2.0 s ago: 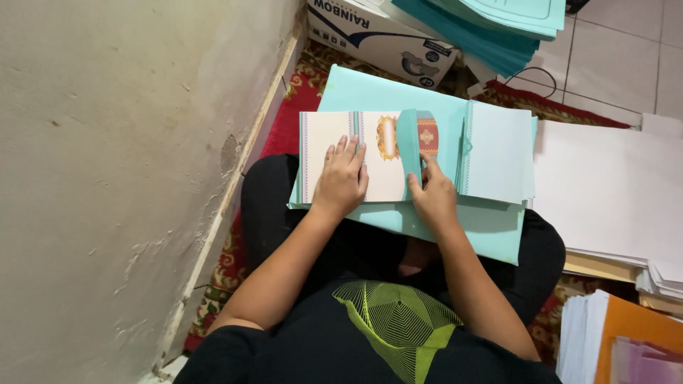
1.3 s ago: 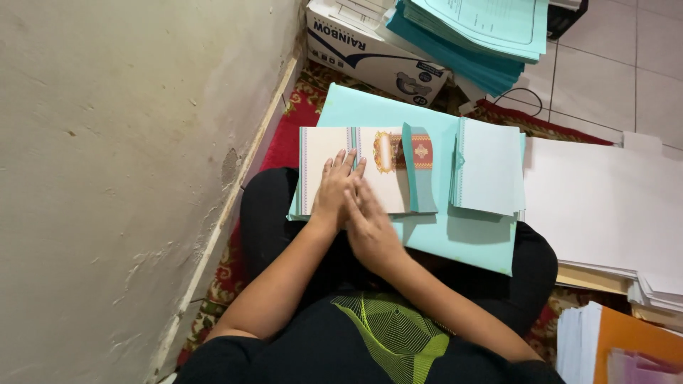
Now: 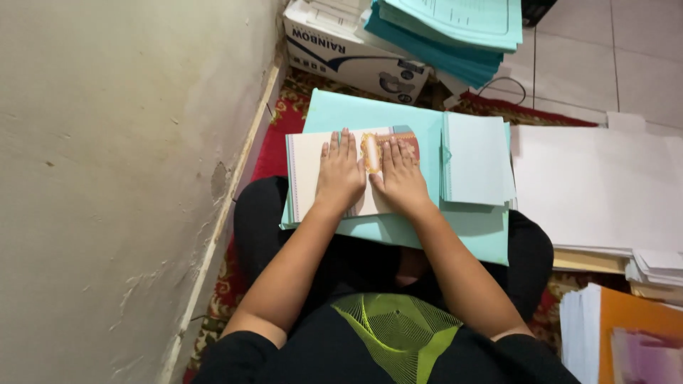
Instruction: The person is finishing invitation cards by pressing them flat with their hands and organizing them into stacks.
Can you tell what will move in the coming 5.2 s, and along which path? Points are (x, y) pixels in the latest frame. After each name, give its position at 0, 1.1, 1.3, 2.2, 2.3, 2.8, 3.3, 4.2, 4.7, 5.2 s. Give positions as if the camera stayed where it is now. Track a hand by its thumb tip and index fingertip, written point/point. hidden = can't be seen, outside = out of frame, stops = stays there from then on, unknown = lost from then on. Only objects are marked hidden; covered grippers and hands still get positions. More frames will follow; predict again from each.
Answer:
left hand: (363, 160)/(352, 137) (359, 157)/(350, 135) (360, 157)/(351, 134) (358, 157)/(351, 135) (359, 158)/(351, 136) (368, 180)/(358, 154) (368, 156)/(353, 134) (369, 157)/(359, 137) (367, 159)/(358, 138) (362, 157)/(353, 135)
right hand: (370, 176)/(386, 146) (372, 162)/(383, 137) (378, 186)/(388, 157) (372, 175)/(385, 146) (371, 174)/(384, 145) (373, 175)/(385, 145) (373, 176)/(385, 146) (375, 176)/(385, 146) (374, 176)/(385, 146) (368, 150)/(384, 125)

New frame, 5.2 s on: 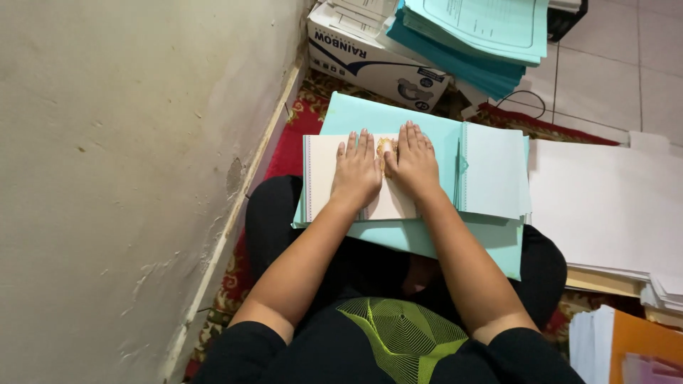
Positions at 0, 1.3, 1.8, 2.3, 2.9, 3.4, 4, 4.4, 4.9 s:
cream and teal invitation card: (494, 170) (494, 170) (494, 170) (492, 171) (459, 156) (363, 178) (370, 175) stops
left hand: (379, 160)/(371, 138) (392, 173)/(379, 145) (389, 171)/(378, 144) (387, 171)/(377, 144) (408, 200)/(398, 160) (321, 187)/(296, 155) (320, 181)/(302, 156) stops
right hand: (385, 154)/(402, 129) (392, 193)/(405, 163) (450, 189)/(475, 171) (459, 189)/(478, 179) (520, 187)/(511, 183) (417, 192)/(429, 173) (446, 200)/(450, 166) (394, 208)/(383, 197) (401, 189)/(400, 161)

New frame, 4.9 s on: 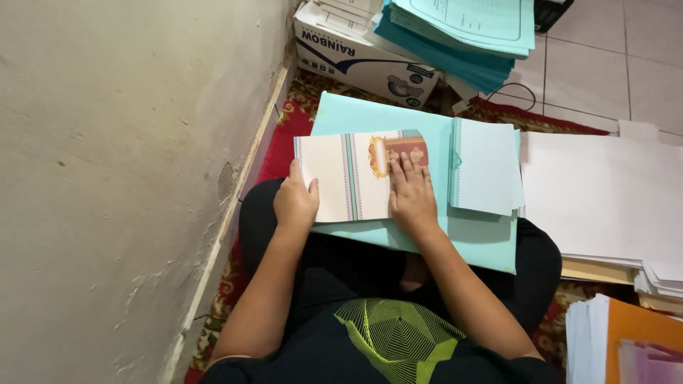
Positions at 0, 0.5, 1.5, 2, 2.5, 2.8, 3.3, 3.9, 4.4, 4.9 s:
left hand: (314, 182)/(296, 161) (372, 165)/(361, 146) (371, 168)/(361, 144) (368, 166)/(363, 144) (371, 166)/(364, 143) (369, 166)/(364, 144) (373, 166)/(363, 142) (375, 156)/(361, 134) stops
right hand: (393, 190)/(392, 162) (387, 187)/(389, 159) (381, 187)/(391, 156) (378, 173)/(390, 147) (375, 161)/(390, 135) (380, 180)/(392, 152) (379, 180)/(393, 150) (379, 178)/(393, 150) (379, 198)/(393, 165) (379, 170)/(392, 143)

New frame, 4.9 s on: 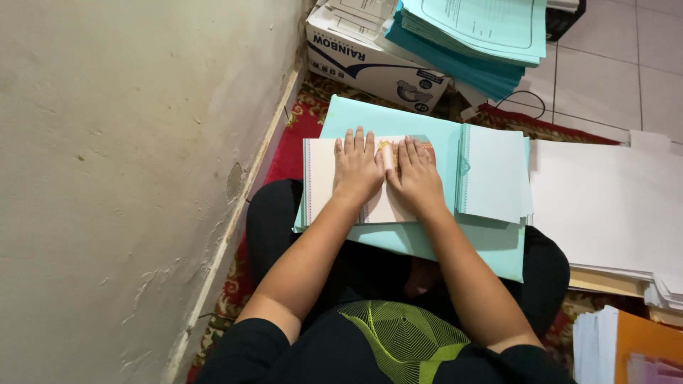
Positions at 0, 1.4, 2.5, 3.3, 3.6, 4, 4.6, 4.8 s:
left hand: (381, 155)/(371, 135) (377, 165)/(369, 141) (360, 157)/(326, 136) (375, 180)/(366, 154) (376, 153)/(360, 130) (376, 197)/(368, 170) stops
right hand: (387, 171)/(401, 145) (391, 174)/(411, 151) (392, 183)/(413, 156) (392, 183)/(412, 156) (392, 185)/(412, 157) (392, 185)/(412, 157) (465, 187)/(484, 175) (446, 195)/(478, 180)

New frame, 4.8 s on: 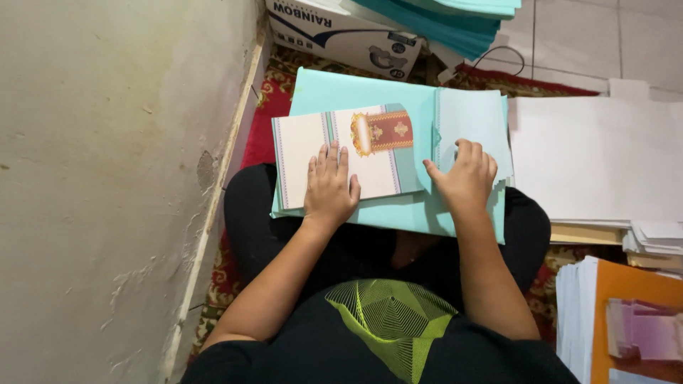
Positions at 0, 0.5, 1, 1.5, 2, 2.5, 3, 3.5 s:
cream and teal invitation card: (470, 137) (466, 135) (365, 140) (344, 156) stops
left hand: (354, 179)/(344, 150) (349, 173)/(342, 153) (328, 154)/(321, 143) (297, 160)/(292, 162) (293, 160)/(290, 162) (292, 159)/(291, 160) (287, 160)/(264, 131) (342, 145)/(339, 123)
right hand: (426, 165)/(457, 146) (500, 147)/(498, 156) (431, 153)/(440, 142) (412, 179)/(410, 145) (419, 176)/(408, 154) (353, 171)/(356, 141) stops

